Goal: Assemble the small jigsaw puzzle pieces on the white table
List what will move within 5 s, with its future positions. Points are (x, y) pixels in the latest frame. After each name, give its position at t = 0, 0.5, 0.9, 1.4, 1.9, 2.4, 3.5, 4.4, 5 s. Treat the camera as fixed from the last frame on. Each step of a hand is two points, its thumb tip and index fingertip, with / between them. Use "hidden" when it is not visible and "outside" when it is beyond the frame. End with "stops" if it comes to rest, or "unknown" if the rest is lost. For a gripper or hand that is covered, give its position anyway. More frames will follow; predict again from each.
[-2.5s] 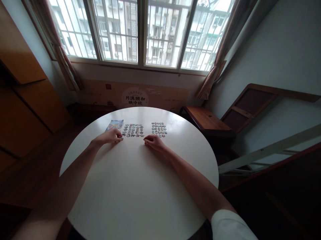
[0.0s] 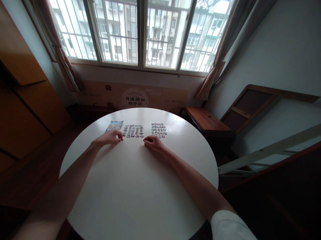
left hand: (121, 141)/(122, 140) (120, 140)/(121, 140) (121, 140)/(122, 140) (120, 140)/(121, 139) (121, 139)/(121, 139) (121, 139)/(122, 139) (136, 152)/(127, 150) stops

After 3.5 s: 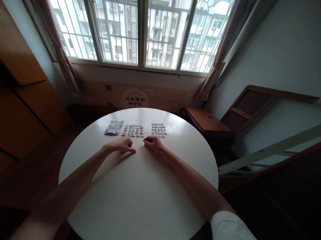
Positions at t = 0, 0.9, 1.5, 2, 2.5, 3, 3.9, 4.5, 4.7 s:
left hand: (136, 152)/(127, 150) (136, 152)/(127, 150) (136, 152)/(127, 150) (136, 151)/(127, 150) (134, 149)/(126, 148) (122, 146)/(112, 143) stops

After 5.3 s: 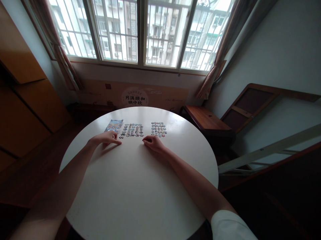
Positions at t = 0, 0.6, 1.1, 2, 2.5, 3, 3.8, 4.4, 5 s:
right hand: (145, 142)/(142, 142) (144, 142)/(142, 142) (143, 145)/(140, 145) (143, 145)/(140, 145) (143, 145)/(140, 145) (142, 143)/(139, 144) (137, 124)/(137, 124) stops

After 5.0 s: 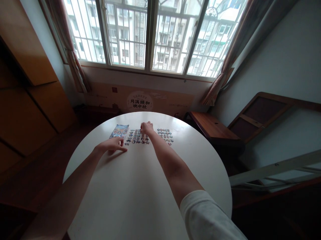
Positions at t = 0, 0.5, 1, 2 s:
small jigsaw puzzle piece: (141, 131) (144, 131) (146, 146) (146, 149)
right hand: (142, 131)/(141, 129) (144, 131)/(143, 131) (147, 147)/(145, 145) (146, 155)/(145, 149)

